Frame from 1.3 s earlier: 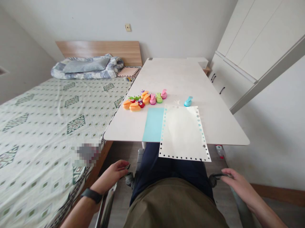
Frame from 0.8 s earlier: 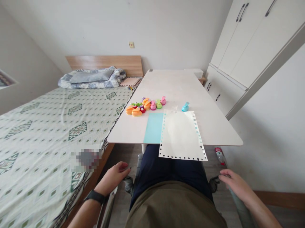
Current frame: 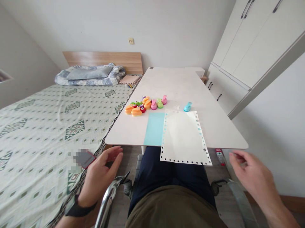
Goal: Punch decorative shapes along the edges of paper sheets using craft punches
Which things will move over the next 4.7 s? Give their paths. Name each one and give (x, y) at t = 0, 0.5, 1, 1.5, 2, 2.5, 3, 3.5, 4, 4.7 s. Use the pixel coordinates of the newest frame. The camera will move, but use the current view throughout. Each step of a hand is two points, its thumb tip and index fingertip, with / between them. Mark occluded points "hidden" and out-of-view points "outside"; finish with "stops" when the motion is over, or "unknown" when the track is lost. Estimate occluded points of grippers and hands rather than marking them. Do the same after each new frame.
left hand: (123, 156)/(120, 147) (161, 110)/(162, 106) (168, 108)/(168, 104) (166, 108)/(167, 106) (166, 108)/(167, 106) (167, 108)/(168, 106) (168, 108)/(168, 109) stops
right hand: (231, 156)/(233, 154) (193, 107)/(197, 101) (185, 103)/(188, 100) (184, 104)/(187, 100) (184, 104)/(186, 99) (184, 104)/(187, 100) stops

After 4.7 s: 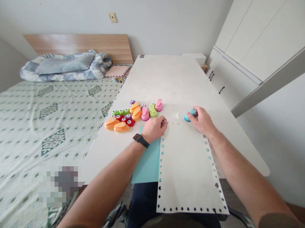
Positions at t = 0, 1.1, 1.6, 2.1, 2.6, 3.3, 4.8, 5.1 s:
blue craft punch: (190, 115) (189, 115) (187, 111) (188, 111) (194, 111) (193, 109) (192, 111) (198, 109)
right hand: (188, 114)/(192, 107) (189, 114)/(193, 109) (189, 114)/(193, 106) (188, 116)/(192, 107) (189, 115)/(193, 107) (188, 114)/(192, 107) (192, 110)/(198, 110) (198, 107)/(203, 109)

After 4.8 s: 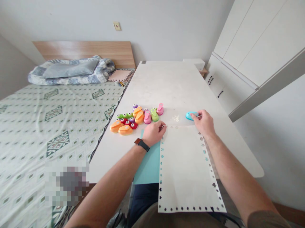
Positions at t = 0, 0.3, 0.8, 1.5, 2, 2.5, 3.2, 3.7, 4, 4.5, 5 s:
blue craft punch: (191, 116) (196, 114) (198, 114) (196, 114) stops
pink craft punch: (160, 110) (160, 110) (160, 110) (160, 110) (160, 110) (160, 110) (160, 111) (175, 108) (183, 114) (187, 114) (188, 116)
white paper sheet with punched border: (186, 165) (186, 165) (186, 165) (186, 165) (186, 165) (186, 165) (186, 165) (186, 165) (185, 164) (182, 159) (183, 165)
left hand: (166, 127)/(165, 127) (166, 127)/(165, 128) (166, 127)/(165, 127) (165, 127)/(165, 128) (165, 127)/(165, 128) (164, 127)/(164, 128) (164, 127)/(164, 128) (164, 127)/(164, 128) (164, 127)/(164, 127) (167, 120)/(167, 121) (172, 126)/(169, 125)
right hand: (191, 114)/(196, 115) (197, 112)/(202, 113) (199, 112)/(204, 114) (201, 111)/(206, 110) (201, 112)/(205, 111) (198, 109)/(202, 104) (160, 109)/(158, 109) (175, 110)/(180, 109) (182, 116)/(183, 109) (188, 112)/(187, 113) (189, 111)/(186, 111)

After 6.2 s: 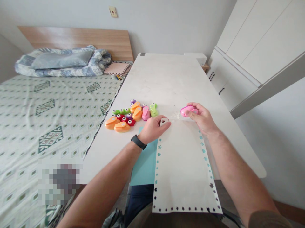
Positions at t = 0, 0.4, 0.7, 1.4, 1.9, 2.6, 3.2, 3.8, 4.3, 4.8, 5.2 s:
pink craft punch: (188, 111) (189, 113) (186, 115) (186, 116) (186, 116) (184, 121) stops
right hand: (186, 112)/(188, 106) (189, 113)/(189, 107) (186, 116)/(185, 109) (186, 116)/(184, 109) (187, 116)/(185, 109) (183, 115)/(180, 115) (186, 112)/(181, 117) stops

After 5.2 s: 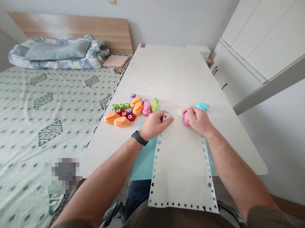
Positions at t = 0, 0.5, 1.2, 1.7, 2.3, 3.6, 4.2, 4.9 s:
pink craft punch: (186, 118) (186, 118) (187, 118) (191, 114) (195, 113) (199, 110) (204, 112) (199, 117)
white paper sheet with punched border: (181, 161) (181, 161) (182, 162) (182, 162) (181, 161) (181, 164) (181, 164) (182, 171)
left hand: (173, 119)/(171, 119) (173, 119)/(172, 120) (174, 119)/(172, 120) (173, 119)/(171, 120) (172, 118)/(170, 118) (171, 121)/(170, 122) (171, 122)/(170, 122) (170, 134)/(172, 135)
right hand: (188, 109)/(183, 114) (189, 109)/(183, 115) (188, 108)/(184, 115) (195, 105)/(189, 111) (202, 103)/(194, 108) (201, 102)/(193, 104) (204, 101)/(199, 105) (199, 102)/(195, 112)

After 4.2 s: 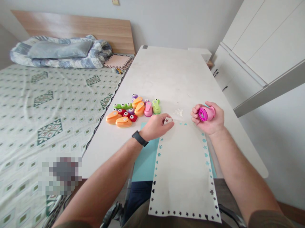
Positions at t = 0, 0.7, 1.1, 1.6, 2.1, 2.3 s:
pink craft punch: (206, 114) (201, 119) (195, 121) (203, 113) (203, 113) (206, 113)
white paper sheet with punched border: (183, 166) (184, 173) stops
left hand: (173, 123)/(172, 123) (172, 135)/(174, 137) (172, 136)/(174, 138) (171, 133)/(173, 134) stops
right hand: (206, 103)/(201, 108) (202, 104)/(197, 114) (196, 104)/(191, 115) (208, 100)/(202, 106) (207, 106)/(204, 110) (211, 106)/(207, 111)

